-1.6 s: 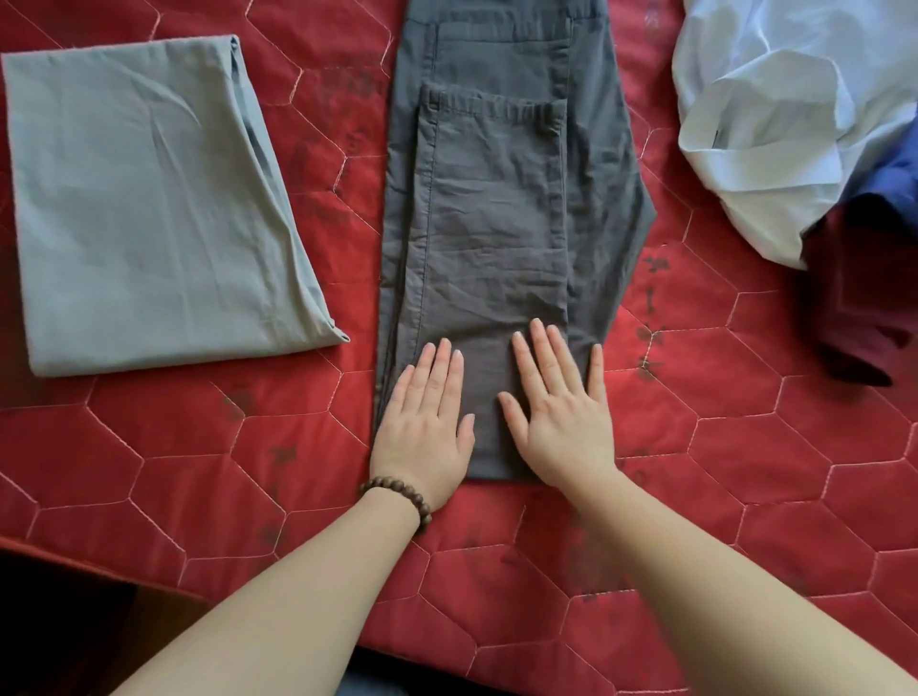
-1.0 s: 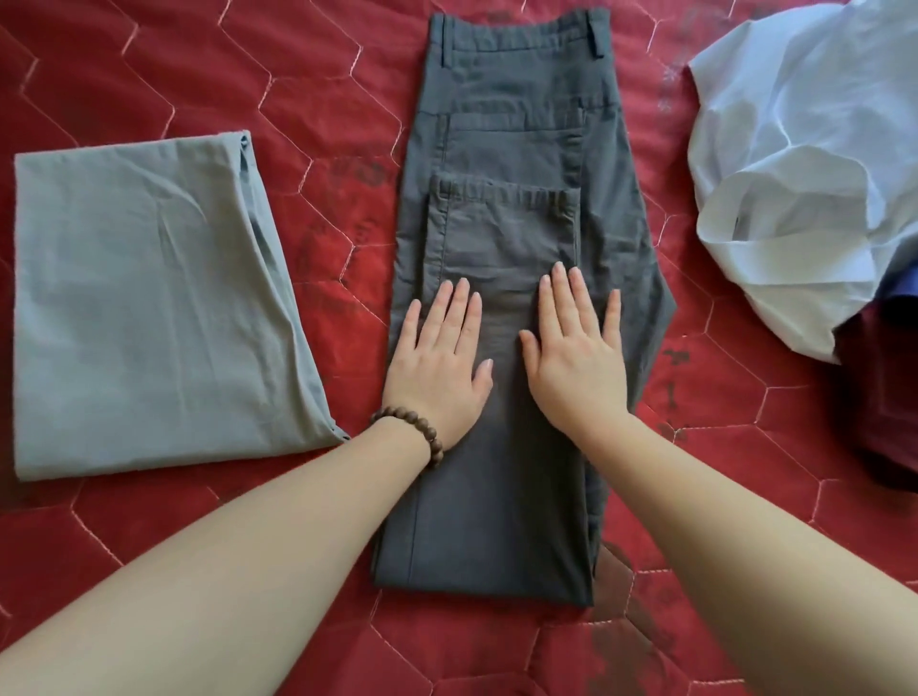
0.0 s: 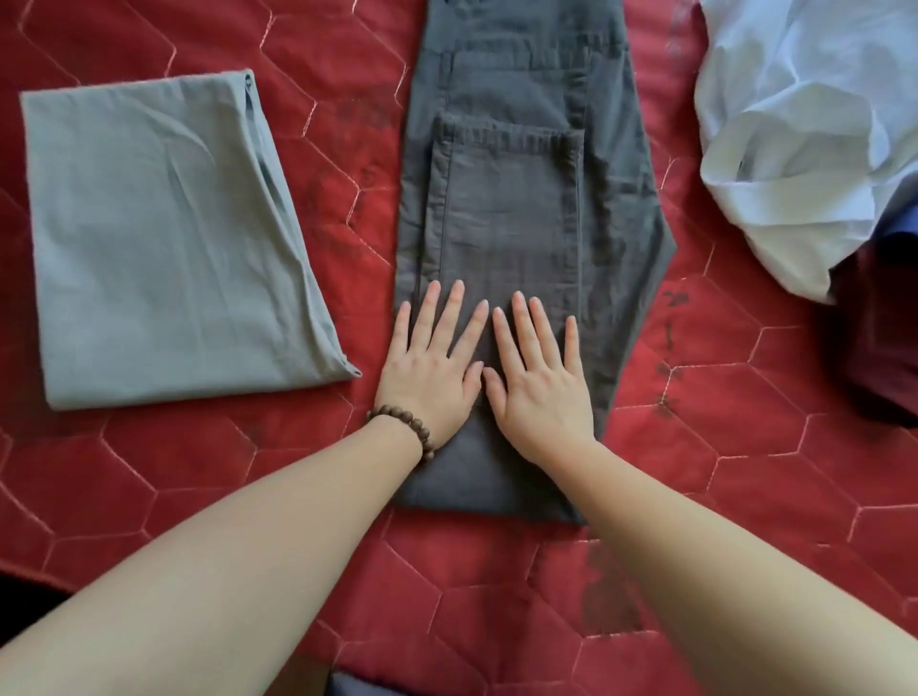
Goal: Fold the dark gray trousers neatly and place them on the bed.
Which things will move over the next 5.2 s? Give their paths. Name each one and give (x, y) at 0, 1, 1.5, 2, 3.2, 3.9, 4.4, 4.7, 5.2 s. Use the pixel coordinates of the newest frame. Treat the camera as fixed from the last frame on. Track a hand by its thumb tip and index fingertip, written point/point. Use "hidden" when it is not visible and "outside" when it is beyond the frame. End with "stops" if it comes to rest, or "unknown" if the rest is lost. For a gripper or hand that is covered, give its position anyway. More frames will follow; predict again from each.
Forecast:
dark gray trousers: (516, 244) (516, 244) (528, 172) (524, 166) (519, 106) (519, 106) (519, 106) (519, 106) (524, 119)
left hand: (478, 362)/(478, 301) (422, 331)/(484, 300) (442, 181)/(445, 202) (420, 180)/(415, 218) (497, 167)/(495, 122) (504, 204)/(483, 157) (506, 206)/(487, 140) (507, 202)/(488, 134) (470, 178)/(464, 136)
right hand: (488, 368)/(502, 312) (670, 365)/(587, 317) (606, 195)/(618, 186) (607, 166)/(601, 191) (513, 195)/(502, 145) (459, 136)/(428, 102) (487, 115)/(470, 71) (557, 108)/(568, 54) (578, 162)/(604, 104)

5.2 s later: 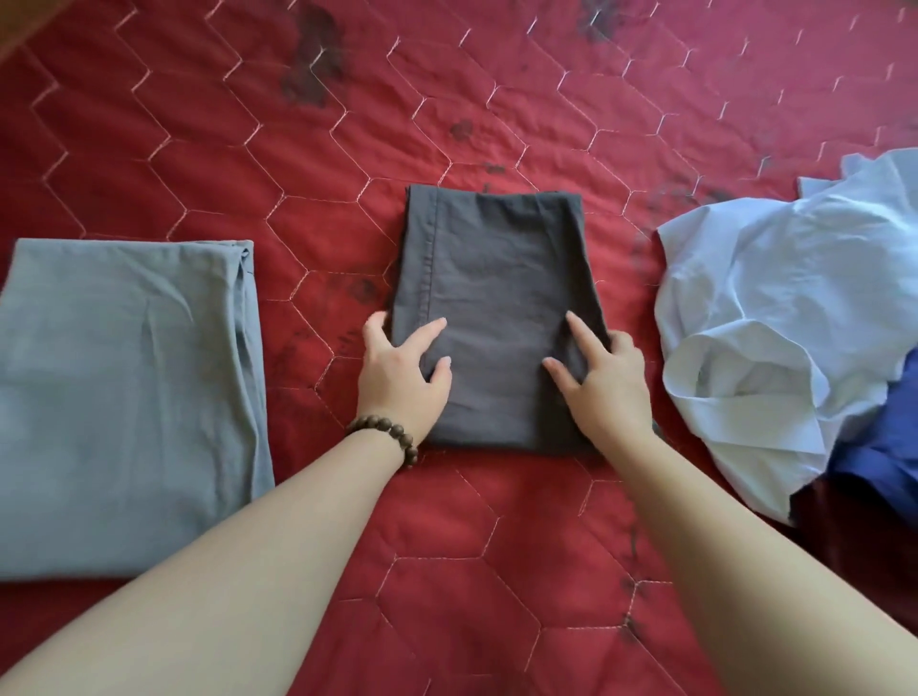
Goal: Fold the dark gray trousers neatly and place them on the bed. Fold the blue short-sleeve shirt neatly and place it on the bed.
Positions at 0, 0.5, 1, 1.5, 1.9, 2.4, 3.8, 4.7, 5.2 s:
dark gray trousers: (499, 319) (428, 421) (84, 415) (138, 409) (147, 406) stops
blue short-sleeve shirt: (885, 438) (885, 438) (885, 438) (885, 438) (885, 438) (885, 438) (885, 438) (885, 438) outside
left hand: (444, 360)/(442, 321) (359, 438)/(346, 376) outside (31, 462)/(4, 403) (89, 443)/(70, 381) (114, 442)/(82, 388) (225, 491)/(202, 417) (913, 618)/(884, 517) (862, 492)/(869, 461)
right hand: (548, 357)/(574, 308) (517, 438)/(515, 364) (175, 453)/(177, 374) (232, 455)/(225, 386) (113, 473)/(107, 407) (16, 370)/outside (308, 500)/(329, 431) outside outside

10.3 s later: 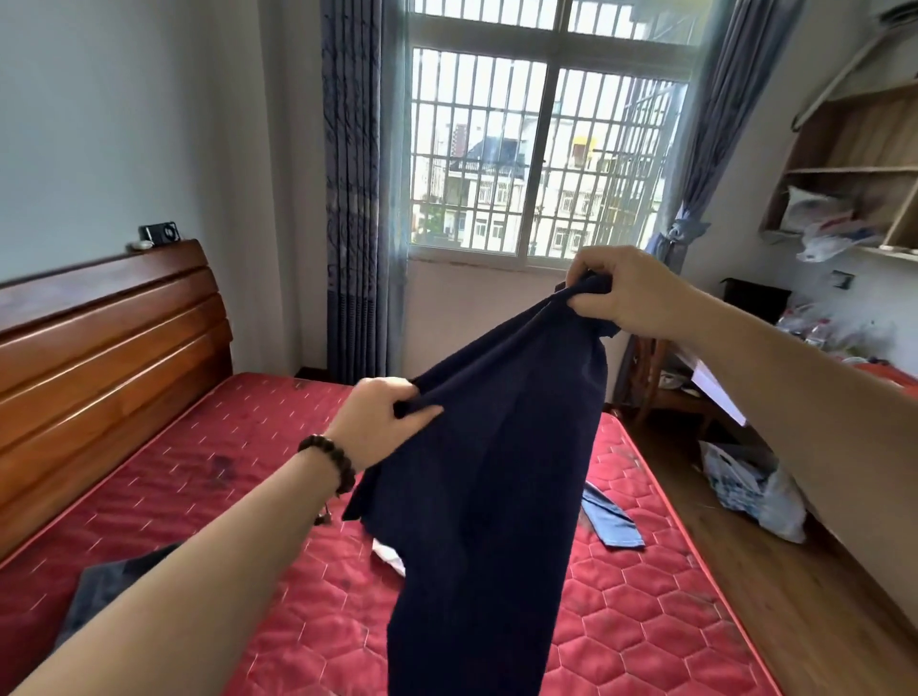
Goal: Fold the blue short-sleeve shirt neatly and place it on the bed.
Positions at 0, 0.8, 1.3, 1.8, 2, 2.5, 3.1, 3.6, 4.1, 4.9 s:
blue short-sleeve shirt: (488, 481) (513, 493) (485, 537) (533, 638) (572, 691) outside outside outside outside outside
left hand: (441, 407)/(417, 423) (403, 497)/(383, 505) (346, 471)/(340, 469) (403, 610)/(407, 610) (436, 623)/(444, 638) (508, 556)/(516, 562) (506, 566)/(507, 569) (514, 573)/(504, 577) (527, 570)/(515, 573) (572, 613)/(564, 588)
right hand: (572, 302)/(570, 296) (572, 320)/(564, 314) (618, 404)/(611, 396) (787, 587)/(780, 573) (836, 600)/(820, 578) (702, 529)/(703, 521) (633, 554)/(632, 551) (582, 574)/(581, 560) (571, 565)/(581, 559) (582, 570)/(577, 559)

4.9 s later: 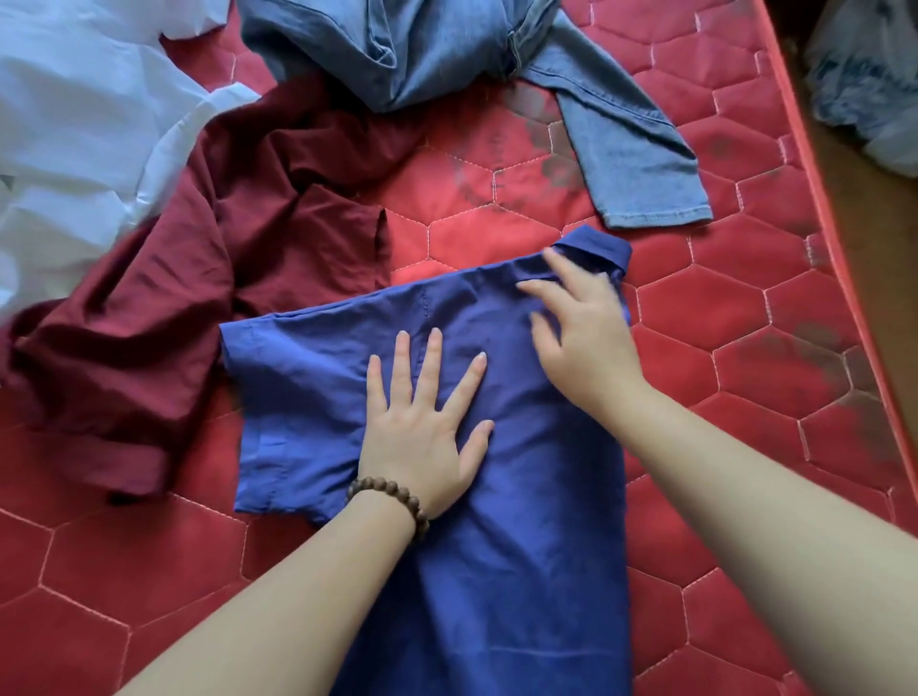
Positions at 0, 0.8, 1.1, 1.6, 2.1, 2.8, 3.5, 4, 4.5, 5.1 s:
blue short-sleeve shirt: (495, 474) (495, 474) (495, 474) (495, 474) (501, 508) (472, 501) (467, 509) (462, 549) stops
left hand: (483, 420)/(474, 356) (461, 491)/(453, 423) (425, 581)/(421, 508) outside outside outside outside outside outside outside/(291, 666)
right hand: (529, 313)/(521, 280) (483, 434)/(492, 376) (462, 543)/(471, 484) outside/(417, 643) outside outside outside outside outside outside

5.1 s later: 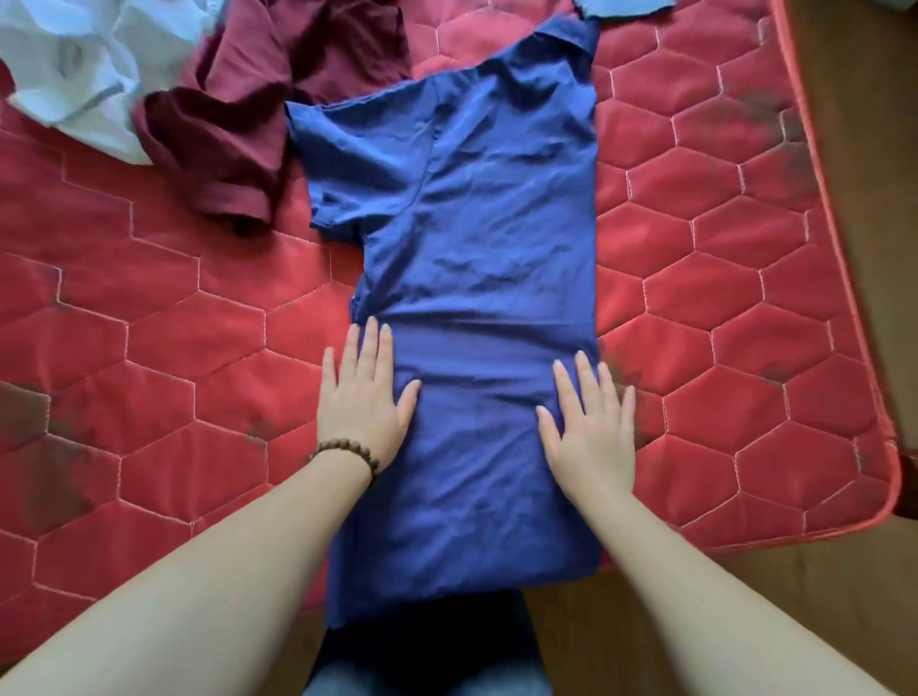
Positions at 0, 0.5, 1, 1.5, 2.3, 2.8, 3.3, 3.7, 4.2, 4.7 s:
blue short-sleeve shirt: (480, 316) (480, 316) (480, 316) (480, 316) (499, 308) (487, 307) (500, 310) stops
left hand: (408, 380)/(376, 328) (404, 285)/(391, 242) (448, 241)/(434, 197) (381, 218)/(308, 200) (395, 264)/(376, 200) (372, 253)/(390, 223) (426, 240)/(427, 226) (451, 255)/(454, 214) (452, 258)/(457, 213) (448, 274)/(433, 210)
right hand: (548, 411)/(566, 368) (548, 296)/(562, 265) (517, 209)/(521, 170) (392, 122)/(376, 84) (525, 131)/(485, 138) (481, 141)/(490, 139) (478, 148)/(475, 140) (447, 162)/(433, 127) (464, 170)/(450, 138) (536, 247)/(550, 211)

